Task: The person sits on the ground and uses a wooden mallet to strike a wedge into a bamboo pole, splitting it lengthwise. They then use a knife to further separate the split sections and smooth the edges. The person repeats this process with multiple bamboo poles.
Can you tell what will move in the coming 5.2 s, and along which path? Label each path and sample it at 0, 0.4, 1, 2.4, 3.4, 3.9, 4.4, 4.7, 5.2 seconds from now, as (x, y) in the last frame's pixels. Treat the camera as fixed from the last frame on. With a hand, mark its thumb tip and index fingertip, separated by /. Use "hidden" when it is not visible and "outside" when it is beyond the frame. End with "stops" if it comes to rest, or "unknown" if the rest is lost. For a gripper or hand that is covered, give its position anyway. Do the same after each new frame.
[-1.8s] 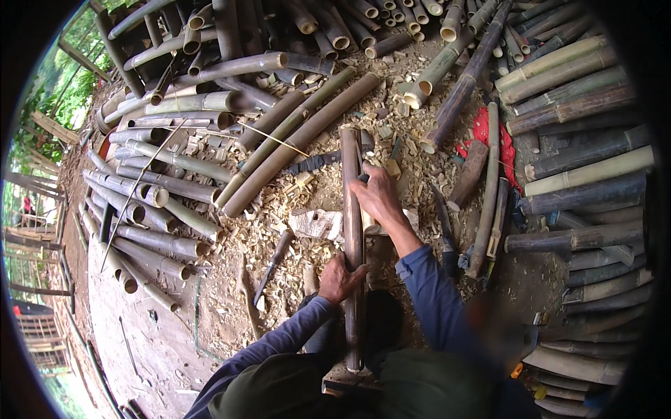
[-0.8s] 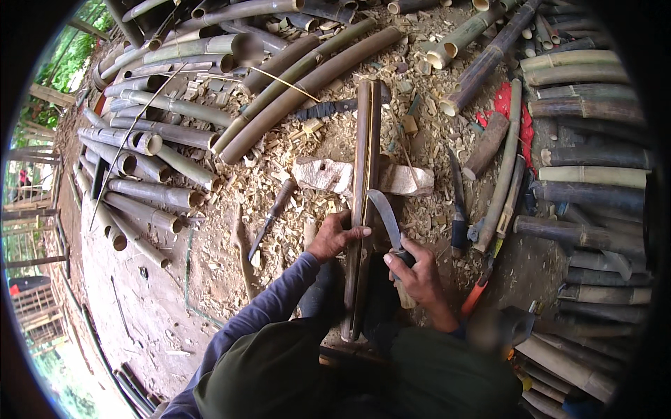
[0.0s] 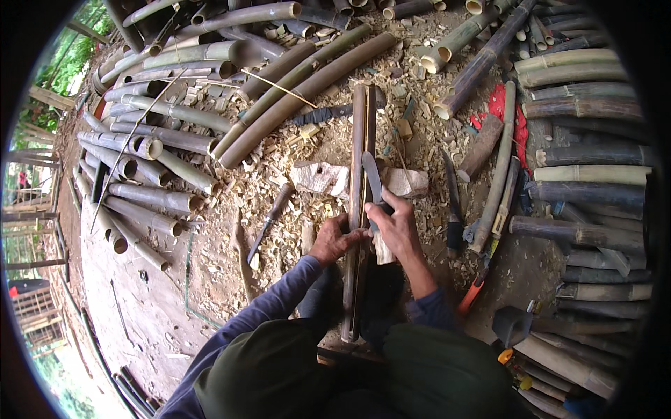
dark slit bamboo pole: (360, 212) (360, 211) (359, 210) (355, 213) (364, 189) (358, 186) stops
curved knife with wooden handle: (377, 204) (377, 159) (394, 239) (424, 210) (447, 235) (385, 272) (385, 253) (385, 220) (393, 204)
left hand: (365, 234)/(357, 225) (366, 237)/(358, 228) (374, 237)/(348, 215) (352, 218)/(352, 214) (364, 243)/(356, 219) (362, 253)/(353, 242) (361, 253)/(347, 247) stops
right hand: (367, 209)/(369, 202) (369, 155)/(382, 142) (391, 239)/(386, 228) (427, 200)/(416, 190) (444, 239)/(440, 222) (386, 259)/(375, 256) (385, 240)/(373, 238) (384, 203)/(373, 203) (388, 185)/(379, 188)

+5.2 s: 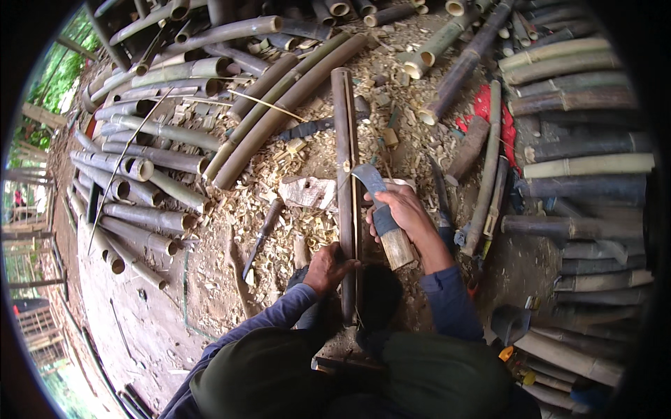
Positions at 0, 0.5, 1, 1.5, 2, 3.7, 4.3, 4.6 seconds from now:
curved knife with wooden handle: (383, 213) (386, 254) (369, 260) (365, 230) (395, 188) (433, 228) (382, 245) (384, 272)
left hand: (358, 263)/(341, 258) (356, 261)/(341, 253) (362, 260)/(343, 243) (361, 259)/(340, 250) (359, 266)/(343, 253) (307, 160)/(317, 129) (245, 117)/(231, 94) (347, 263)/(335, 240)
right hand: (377, 194)/(368, 197) (385, 246)/(373, 242) (372, 274)/(375, 252) (363, 229)/(366, 225) (392, 165)/(381, 169) (401, 231)/(417, 225) (364, 249)/(382, 238) (375, 275)/(372, 265)

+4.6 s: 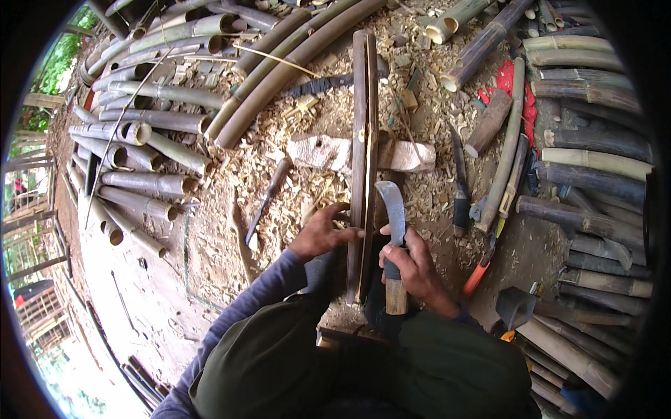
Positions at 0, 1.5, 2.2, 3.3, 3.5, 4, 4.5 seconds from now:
dark slit bamboo pole: (363, 166) (358, 189) (356, 193) (360, 193) stops
curved knife with wooden handle: (396, 243) (422, 186) (392, 235) (394, 224) (394, 232) (388, 179) (404, 104)
left hand: (356, 230)/(343, 205) (364, 255)/(344, 231) (367, 219)/(346, 211) (368, 221)/(351, 210) (368, 221)/(348, 213) (365, 220)/(351, 209) (368, 222)/(356, 210)
right hand: (386, 246)/(384, 235) (411, 180)/(404, 168) (386, 226)/(376, 219) (390, 217)/(376, 209) (392, 224)/(377, 215) (383, 174)/(372, 167) (400, 97)/(383, 98)

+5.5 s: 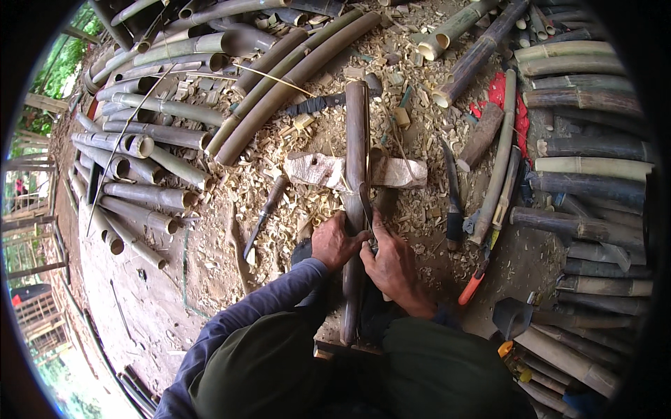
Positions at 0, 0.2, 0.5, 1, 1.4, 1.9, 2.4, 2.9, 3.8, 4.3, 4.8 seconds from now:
curved knife with wooden handle: (368, 215) (366, 229) (367, 212) (384, 129) (387, 246) (380, 240) (379, 233) (387, 212) (392, 246) (385, 239) (380, 196)
left hand: (368, 235)/(344, 225) (364, 231)/(340, 224) (363, 231)/(341, 225) (368, 237)/(348, 225) (360, 258)/(349, 232) (362, 256)/(352, 236) (364, 255)/(349, 238) (362, 252)/(348, 230) (367, 256)/(346, 234) (366, 255)/(342, 237) (366, 255)/(341, 239)
right hand: (367, 244)/(377, 208) (358, 237)/(368, 209) (360, 215)/(371, 202) (371, 122)/(383, 113) (376, 257)/(380, 254) (371, 253)/(379, 246) (370, 240)/(375, 232) (370, 205)/(369, 204) (387, 241)/(379, 229) (381, 227)/(375, 223) (372, 184)/(368, 181)

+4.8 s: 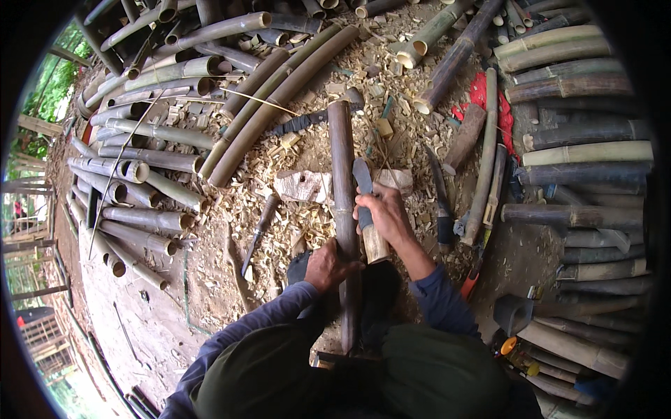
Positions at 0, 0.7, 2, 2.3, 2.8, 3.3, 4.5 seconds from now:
dark slit bamboo pole: (345, 222) (342, 222) (346, 207) (343, 206) (344, 212) (344, 218) (341, 112)
curved knife with wooden handle: (367, 207) (363, 140) (379, 231) (374, 263) (377, 242) (369, 239) (485, 233)
left hand: (359, 266)/(334, 252) (352, 266)/(342, 251) (357, 259)/(336, 231) (357, 259)/(337, 241) (354, 263)/(347, 246) (358, 272)/(338, 254) (362, 171)/(346, 97)
right hand: (358, 197)/(354, 194) (357, 136)/(355, 139) (366, 242)/(366, 219) (364, 268)/(366, 252) (365, 250)/(370, 235) (359, 240)/(361, 230) (493, 222)/(479, 211)

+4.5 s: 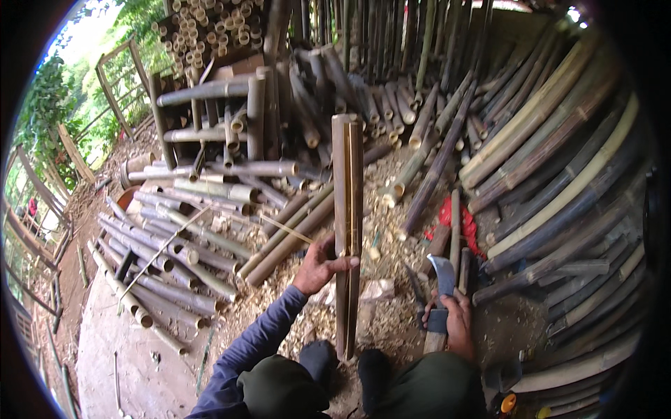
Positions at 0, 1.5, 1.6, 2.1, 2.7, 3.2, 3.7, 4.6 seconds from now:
dark slit bamboo pole: (348, 239) (352, 253) (348, 256) (314, 250) (333, 254) (362, 256) (356, 257) (319, 256)
curved knife with wooden handle: (442, 302) (395, 309) (391, 316) (376, 354) (411, 340) (406, 220) (389, 245) (381, 345)
left hand: (358, 265)/(351, 232) (338, 132)/(352, 133) (322, 131)/(339, 133) (256, 135)/(276, 131) (275, 148)/(291, 143) (343, 162)/(355, 137) (335, 154)/(347, 135) (250, 133)/(267, 130)
right hand: (445, 293)/(436, 290) (397, 289)/(387, 296) (390, 298)/(382, 305) (373, 342)/(368, 347) (405, 330)/(400, 328) (429, 248)/(416, 192) (421, 264)/(397, 224) (373, 344)/(365, 325)

